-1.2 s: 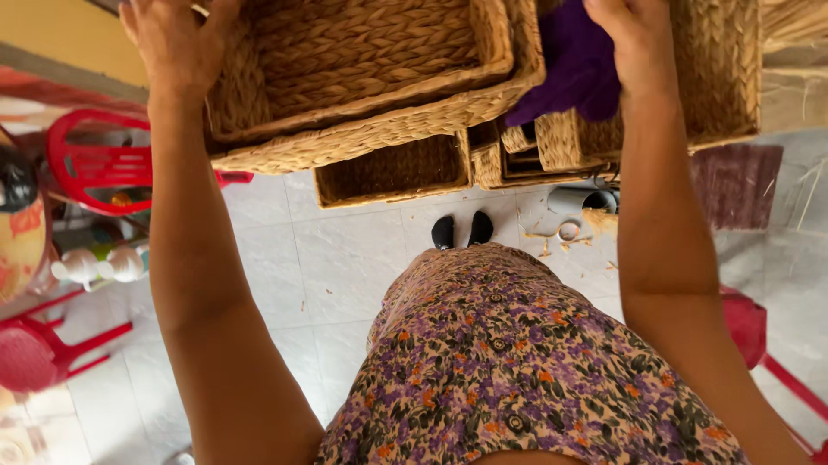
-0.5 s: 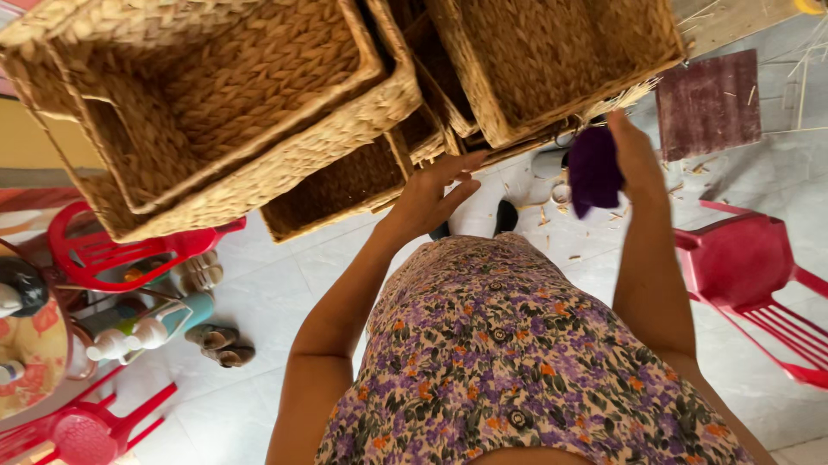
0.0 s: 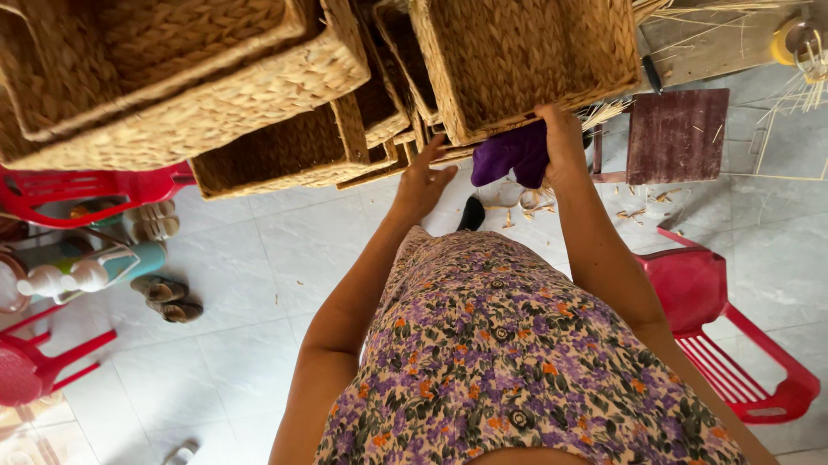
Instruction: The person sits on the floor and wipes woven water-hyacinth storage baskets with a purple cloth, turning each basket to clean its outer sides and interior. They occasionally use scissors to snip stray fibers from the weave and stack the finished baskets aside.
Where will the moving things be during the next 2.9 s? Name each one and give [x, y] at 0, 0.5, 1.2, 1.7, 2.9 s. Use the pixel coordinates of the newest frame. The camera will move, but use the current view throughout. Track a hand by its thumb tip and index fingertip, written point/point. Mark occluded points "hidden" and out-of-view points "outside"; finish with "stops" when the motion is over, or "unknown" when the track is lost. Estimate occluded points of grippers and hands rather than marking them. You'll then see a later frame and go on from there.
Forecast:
purple cloth: [512, 155] [509, 169] [524, 249] [544, 245] [637, 312]
single woven rectangular basket: [528, 49] [486, 67] [422, 4] stops
left hand: [455, 170]/[441, 136] [443, 167]/[419, 132] [495, 248]/[517, 211] [530, 244]/[546, 231] [625, 330]/[630, 298]
right hand: [542, 105]/[534, 108] [538, 124]/[530, 117] [535, 238]/[527, 218] [540, 295]/[560, 267] [643, 344]/[632, 327]

